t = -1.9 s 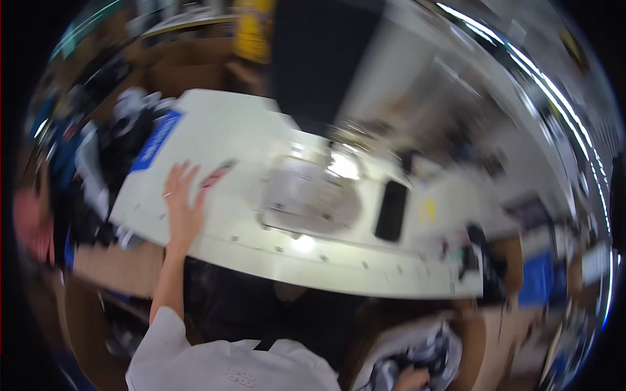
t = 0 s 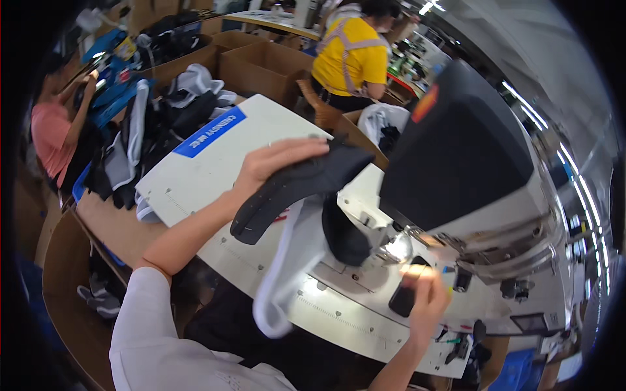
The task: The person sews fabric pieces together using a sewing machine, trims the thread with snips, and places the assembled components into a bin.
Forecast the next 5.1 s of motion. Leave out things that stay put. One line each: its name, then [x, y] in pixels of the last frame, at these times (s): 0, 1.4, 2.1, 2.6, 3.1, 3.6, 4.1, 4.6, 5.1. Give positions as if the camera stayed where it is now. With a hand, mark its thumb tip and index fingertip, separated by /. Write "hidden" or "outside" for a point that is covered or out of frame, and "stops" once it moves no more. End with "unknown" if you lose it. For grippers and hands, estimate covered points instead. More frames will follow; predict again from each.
black padded fabric piece with grey lining: [303, 200] [346, 260] [348, 256] [351, 272] [351, 274] [351, 275] [357, 277] [362, 273] [370, 266]
left hand: [306, 178]/[323, 149] [353, 240]/[371, 237] [355, 253]/[379, 240] [349, 255]/[370, 247] [350, 255]/[371, 250] [350, 253]/[374, 247] [349, 265]/[373, 258] [356, 259]/[380, 253] [352, 248]/[369, 249]
right hand: [414, 276]/[412, 272] [411, 270]/[409, 260] [397, 284]/[395, 264] [385, 284]/[393, 258] [381, 285]/[389, 262] [386, 280]/[390, 261] [381, 272]/[398, 258] [387, 267]/[400, 257] [386, 268]/[403, 258]

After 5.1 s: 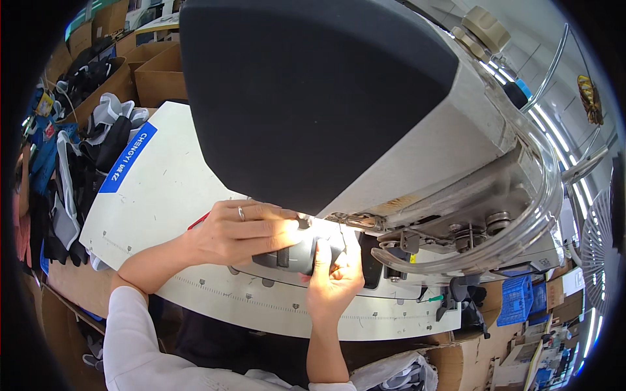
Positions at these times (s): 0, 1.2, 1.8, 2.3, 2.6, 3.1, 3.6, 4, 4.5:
black padded fabric piece with grey lining: [298, 252] [305, 234] [302, 228] [286, 224] [273, 210] [196, 267] [207, 283] [280, 282] [270, 282]
left hand: [270, 239]/[287, 236] [279, 248]/[293, 244] [276, 222]/[290, 224] [277, 225]/[291, 212] [260, 205]/[272, 169] [181, 248]/[173, 234] [117, 266]/[143, 238] [273, 259]/[272, 255] [279, 228]/[275, 234]
right hand: [320, 248]/[337, 232] [310, 254]/[318, 257] [310, 239]/[315, 236] [314, 254]/[327, 244] [286, 262]/[300, 253] [263, 288]/[274, 282] [272, 249]/[273, 252] [334, 255]/[355, 243] [320, 257]/[326, 242]

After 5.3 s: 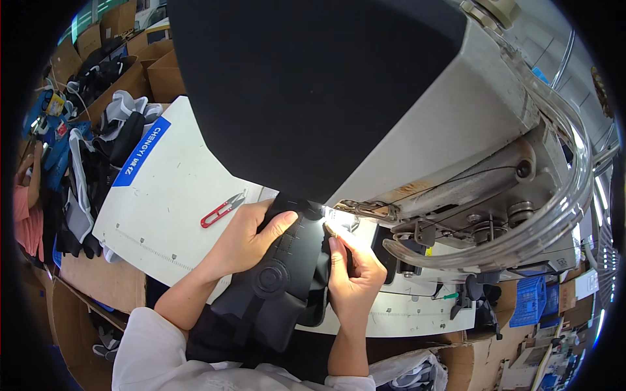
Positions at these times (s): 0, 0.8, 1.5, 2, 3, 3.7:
black padded fabric piece with grey lining: [279, 274] [286, 248] [283, 248] [297, 242] [310, 245] [327, 251]
left hand: [293, 215]/[292, 223] [256, 361]/[320, 326] [294, 320]/[311, 306] [299, 295]/[311, 283] [277, 288]/[310, 274] [280, 265]/[317, 252]
right hand: [335, 249]/[337, 236] [332, 280]/[336, 256] [347, 264]/[335, 250] [347, 253]/[345, 243] [363, 247]/[354, 239] [364, 238]/[366, 234]

